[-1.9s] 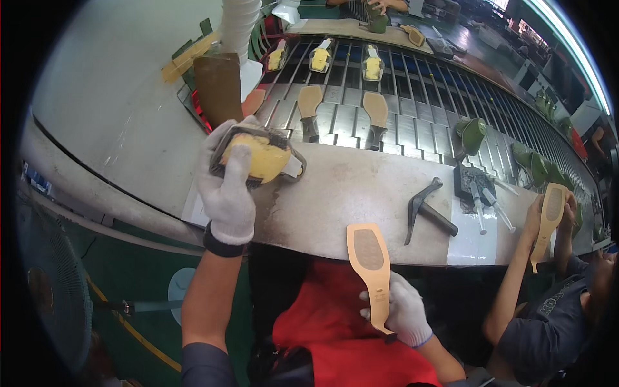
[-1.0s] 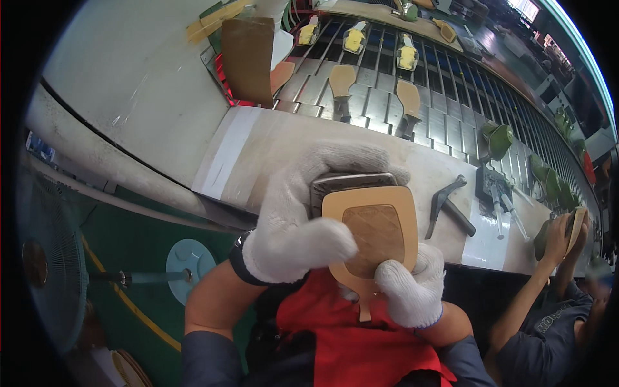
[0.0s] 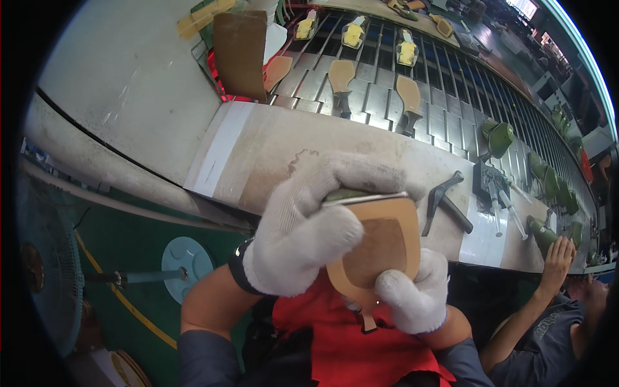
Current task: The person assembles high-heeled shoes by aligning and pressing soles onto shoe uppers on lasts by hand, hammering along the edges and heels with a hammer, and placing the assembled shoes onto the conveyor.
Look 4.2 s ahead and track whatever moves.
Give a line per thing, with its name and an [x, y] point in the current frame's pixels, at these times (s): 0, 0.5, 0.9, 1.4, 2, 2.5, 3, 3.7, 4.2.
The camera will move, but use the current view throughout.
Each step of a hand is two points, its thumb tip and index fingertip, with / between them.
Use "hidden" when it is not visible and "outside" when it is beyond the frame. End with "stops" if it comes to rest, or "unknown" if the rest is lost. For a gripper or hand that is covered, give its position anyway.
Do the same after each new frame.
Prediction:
green shoe upper on last: [356, 197] [349, 202] [361, 196] [341, 198] [297, 215] [283, 213] [352, 204] [302, 212] [295, 189]
tan sole with heel: [375, 252] [399, 203] [408, 180] [357, 250] [282, 266] [243, 239] [325, 237] [318, 234] [299, 226]
left hand: [359, 205]/[385, 183] [344, 102]/[397, 117] [370, 103]/[400, 99] [317, 226]/[336, 184] [253, 206]/[240, 200] [255, 215]/[223, 191] [311, 169]/[333, 170] [294, 142]/[328, 159] [243, 152]/[321, 165]
right hand: [374, 272]/[351, 276] [408, 212]/[380, 207] [422, 181]/[393, 175] [369, 268]/[354, 278] [289, 304]/[303, 281] [286, 278]/[305, 270] [328, 240]/[336, 145] [327, 208]/[321, 161] [320, 229]/[304, 190]

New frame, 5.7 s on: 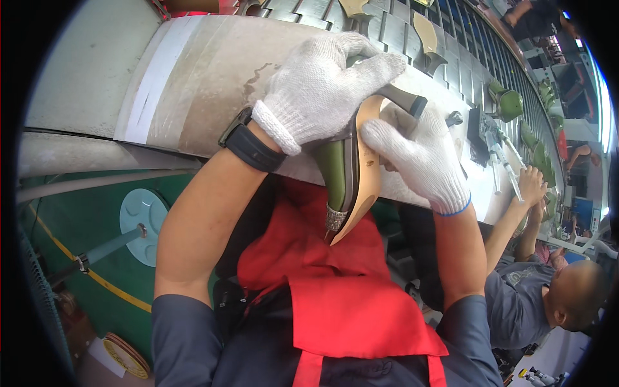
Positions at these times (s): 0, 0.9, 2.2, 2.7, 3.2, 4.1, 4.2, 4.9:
green shoe upper on last: [337, 164] [344, 162] [331, 136] [330, 135] [329, 133] [354, 119] [362, 115] [369, 124]
tan sole with heel: [368, 160] [373, 149] [341, 173] [341, 171] [333, 174] [376, 138] [381, 133] [385, 132]
black hammer: [453, 120] [453, 120] [453, 120] [453, 120] [453, 120] [433, 146] [432, 165] [430, 154]
left hand: [392, 66]/[386, 63] [389, 60]/[385, 59] [324, 188]/[312, 154] [316, 175]/[306, 159] [311, 185]/[317, 154] [357, 148]/[349, 74] [367, 151]/[367, 68] [358, 157]/[395, 71]
right hand: [363, 124]/[362, 105] [354, 154]/[378, 101] [350, 153]/[364, 97] [351, 153]/[365, 101] [362, 156]/[362, 96] [444, 151]/[446, 122] [429, 154]/[433, 126] [412, 136]/[401, 120]

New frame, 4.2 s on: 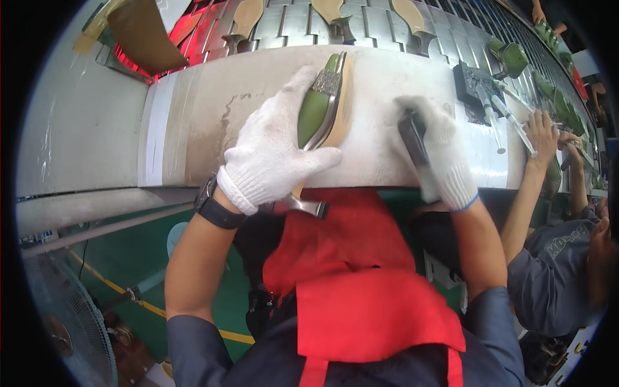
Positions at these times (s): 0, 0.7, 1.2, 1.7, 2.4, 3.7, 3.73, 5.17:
green shoe upper on last: [314, 116] [320, 123] [320, 112] [327, 103] [326, 111] [296, 116] [296, 116] [314, 119]
tan sole with heel: [339, 126] [338, 124] [337, 116] [336, 112] [333, 125] [316, 138] [317, 137] [329, 123]
black hammer: [414, 140] [397, 126] [399, 104] [385, 43] [382, 120] [337, 186] [338, 186] [373, 138]
left hand: [329, 147]/[305, 72] [324, 155]/[329, 64] [329, 153]/[313, 63] [330, 155]/[319, 63] [338, 150]/[313, 65] [303, 115]/[300, 74] [301, 115]/[299, 76] [332, 126]/[311, 80]
right hand: [407, 130]/[401, 100] [370, 118]/[358, 106] [369, 106]/[354, 92] [361, 55]/[352, 49] [358, 131]/[356, 103] [310, 195]/[303, 168] [314, 187]/[307, 160] [354, 130]/[356, 102]

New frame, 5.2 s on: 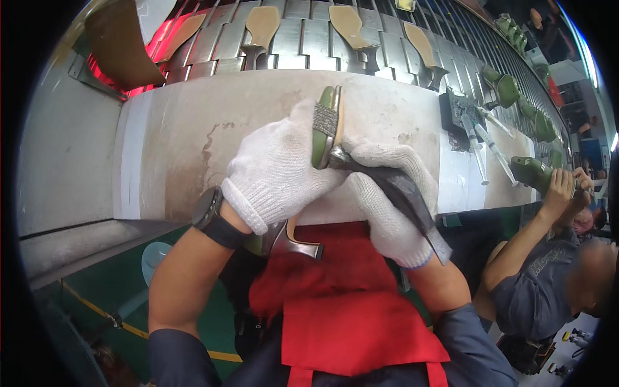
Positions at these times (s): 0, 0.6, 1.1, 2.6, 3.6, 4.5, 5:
green shoe upper on last: [317, 155] [313, 150] [309, 146] [242, 182] [243, 170] [247, 164] [253, 174]
tan sole with heel: [334, 160] [327, 159] [326, 152] [285, 190] [274, 163] [277, 164] [282, 172]
black hammer: [392, 189] [404, 110] [394, 88] [374, 229] [371, 222] [365, 236] [362, 162]
left hand: [337, 165]/[315, 111] [334, 163]/[320, 111] [329, 160]/[312, 107] [317, 220]/[270, 183] [288, 206]/[278, 189] [284, 203]/[277, 194] [293, 214]/[283, 210]
right hand: [367, 174]/[372, 145] [369, 105]/[356, 95] [362, 77]/[351, 71] [342, 237]/[337, 216] [325, 237]/[312, 220] [315, 238]/[311, 206] [314, 185]/[316, 164]

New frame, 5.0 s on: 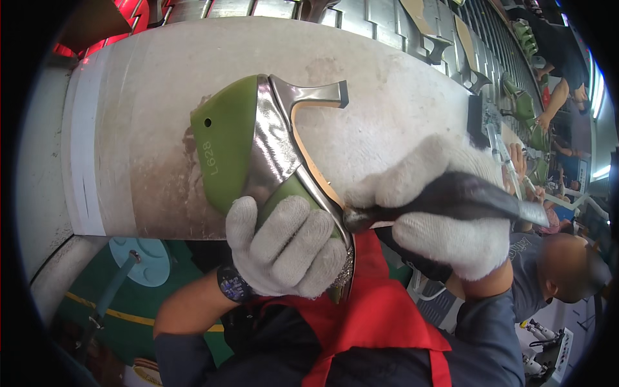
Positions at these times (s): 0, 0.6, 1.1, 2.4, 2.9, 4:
green shoe upper on last: [276, 174] [285, 185] [290, 188] [301, 190] [309, 193] outside
tan sole with heel: [319, 176] [338, 192] [331, 180] [372, 240] [377, 226] outside
black hammer: [445, 198] [433, 129] [392, 88] [444, 212] [449, 260] [447, 159]
left hand: [329, 228]/[332, 237] [291, 222]/[281, 137] [285, 224]/[276, 97] [308, 216]/[367, 171] [308, 215]/[372, 174] [298, 179]/[292, 131]
right hand: [398, 226]/[394, 192] [470, 66]/[410, 67] [415, 17]/[368, 30] [491, 188]/[445, 174] [447, 249]/[437, 238] outside

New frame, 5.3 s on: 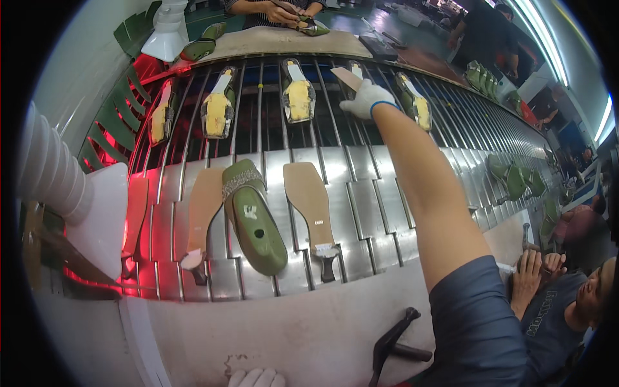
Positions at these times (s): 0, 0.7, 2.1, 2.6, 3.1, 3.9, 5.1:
green shoe upper on last: [354, 79] [306, 282] outside outside outside hidden outside
tan sole with heel: [345, 77] [372, 233] [312, 337] outside outside outside outside
left hand: outside/[281, 376] [289, 385]/[264, 385] outside/[191, 356] outside/[194, 349] outside outside unknown
right hand: [348, 97]/[370, 85] [344, 297]/[354, 248] [317, 361]/[334, 337] outside outside outside outside

